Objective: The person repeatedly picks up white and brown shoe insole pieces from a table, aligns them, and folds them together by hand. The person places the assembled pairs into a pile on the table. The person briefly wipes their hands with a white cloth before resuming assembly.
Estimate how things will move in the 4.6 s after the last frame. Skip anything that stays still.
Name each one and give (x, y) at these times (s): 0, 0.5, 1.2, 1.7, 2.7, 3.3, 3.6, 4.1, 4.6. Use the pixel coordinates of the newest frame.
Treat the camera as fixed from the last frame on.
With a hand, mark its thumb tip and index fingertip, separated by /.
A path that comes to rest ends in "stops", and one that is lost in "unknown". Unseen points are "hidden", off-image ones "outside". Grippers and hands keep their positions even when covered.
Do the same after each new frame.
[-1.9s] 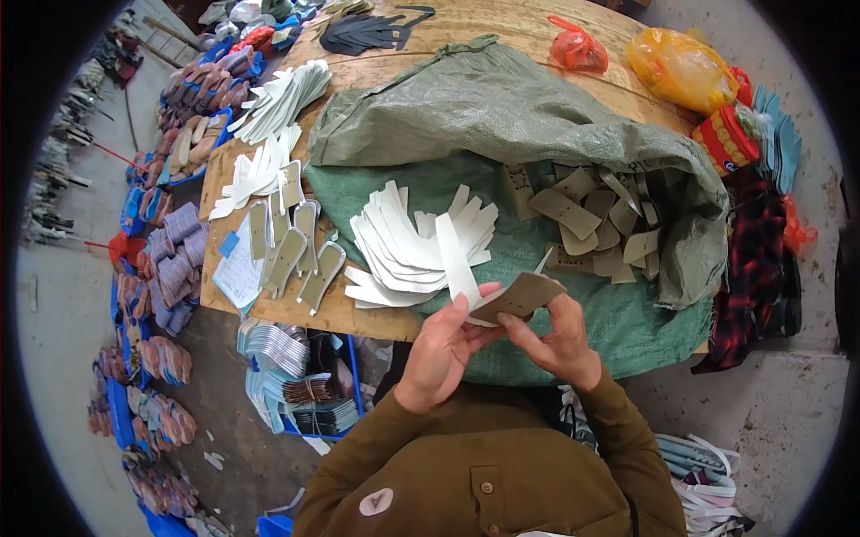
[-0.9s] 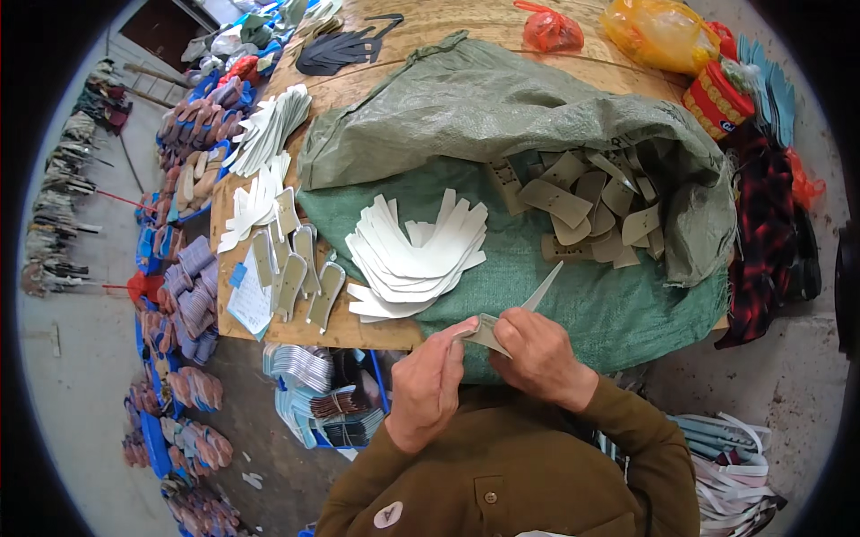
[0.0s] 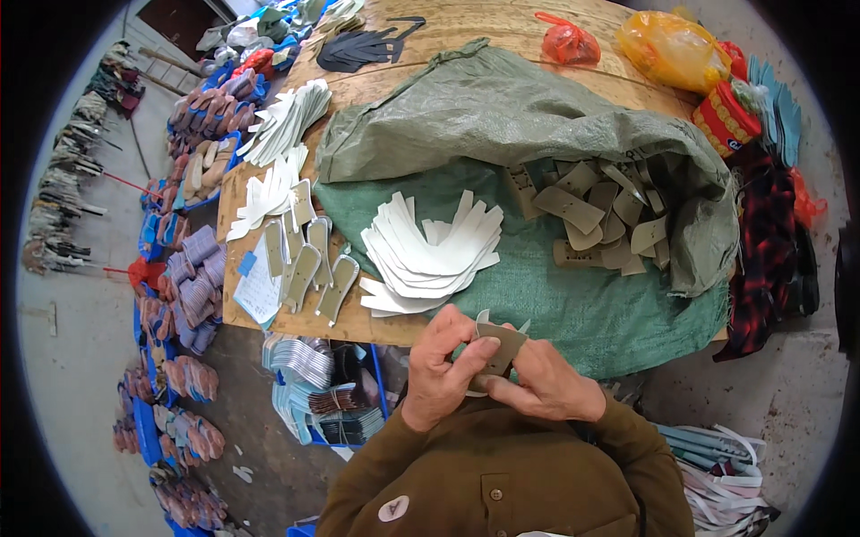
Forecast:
brown insole board: (499, 352) (501, 359) (501, 334) (484, 370) (498, 328) (503, 369) (501, 368) (490, 343) (521, 407)
white U-shaped strip: (481, 322) (475, 398) (466, 399) (460, 400) (488, 336) (500, 414) (503, 410) (503, 389) (558, 421)
left hand: (489, 345)/(489, 340) (497, 316)/(488, 341) (500, 348)/(501, 310) (481, 354)/(475, 349) (487, 331)/(486, 314) (515, 378)/(526, 365) (511, 368)/(512, 358) (452, 298)/(466, 305) (509, 409)/(493, 410)
right hand: (490, 383)/(483, 342) (493, 392)/(487, 357) (501, 354)/(498, 320) (506, 324)/(494, 316) (585, 306)/(556, 296) (522, 324)/(521, 340) (511, 316)/(517, 337) (497, 344)/(502, 351) (523, 393)/(524, 388)

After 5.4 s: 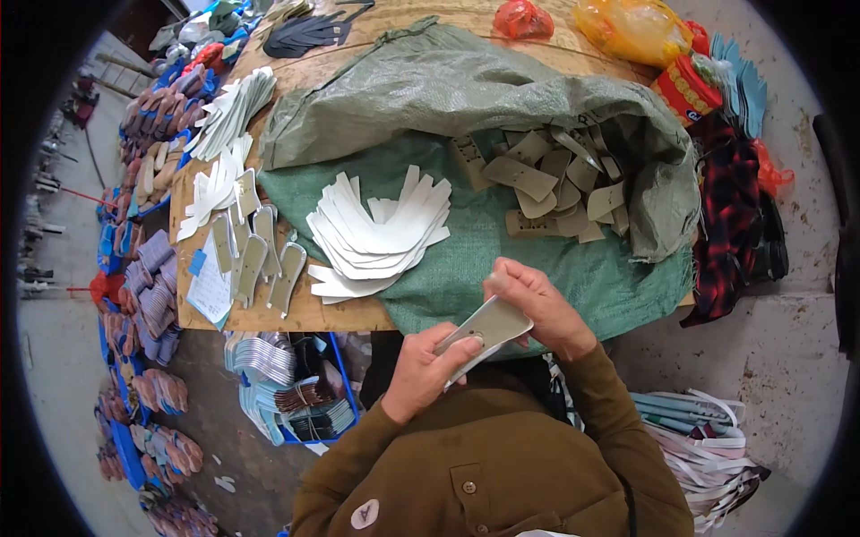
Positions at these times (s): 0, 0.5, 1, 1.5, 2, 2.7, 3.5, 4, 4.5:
brown insole board: (484, 332) (466, 308) (465, 306) (472, 317) (453, 326) (251, 224) (263, 199) stops
white U-shaped strip: (500, 301) (480, 263) (472, 262) (472, 277) (454, 280) (241, 185) (250, 179) stops
white U-shaped strip: hidden hidden hidden hidden (382, 236) (371, 241) (498, 211) (448, 202) (501, 293)
left hand: (476, 340)/(475, 350) (468, 316)/(471, 321) (467, 321)/(464, 317) (444, 306)/(489, 328) (431, 312)/(479, 328) (265, 246)/(257, 238) (427, 266)/(463, 261) (461, 262)/(467, 250) (420, 288)/(427, 255)
right hand: (498, 278)/(496, 294) (495, 273)/(468, 258) (480, 266)/(448, 257) (483, 274)/(472, 270) (463, 303)/(456, 258) (395, 251)/(393, 236) (513, 193)/(520, 170) (502, 181)/(502, 164) (498, 273)/(496, 280)

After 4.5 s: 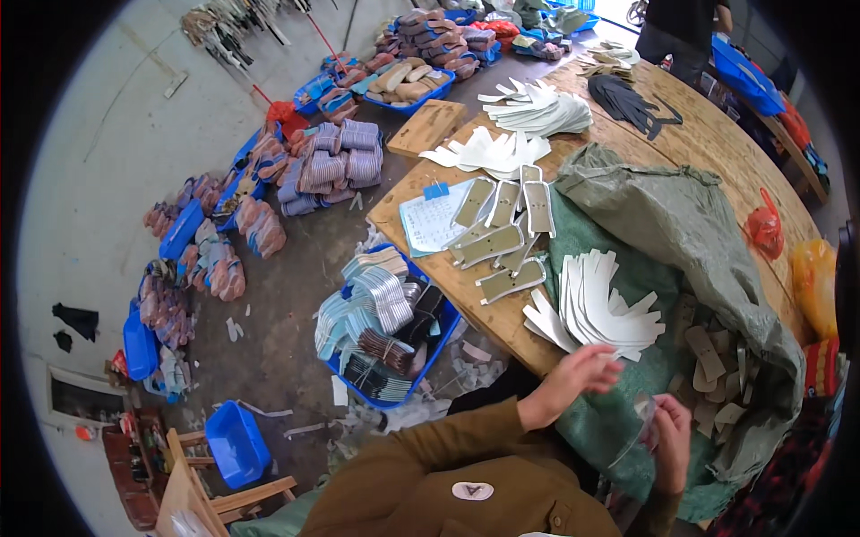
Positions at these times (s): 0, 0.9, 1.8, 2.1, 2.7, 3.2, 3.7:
white U-shaped strip: (641, 423) (605, 399) (606, 384) (606, 383) (615, 396) (602, 393) (604, 396)
brown insole board: hidden hidden hidden (677, 395) (710, 418) (638, 409) (633, 411)
left hand: (609, 378)/(623, 359) (600, 382)/(614, 386) (589, 359)/(618, 362) (587, 355)/(618, 357) (602, 371)/(625, 374) (597, 376)/(620, 378) (598, 379)/(618, 382)
right hand: (650, 409)/(643, 412) (701, 366)/(718, 350) (670, 405)/(669, 381) (665, 395)/(670, 386) (693, 421)/(701, 409) (620, 420)/(637, 404) (618, 421)/(634, 410)

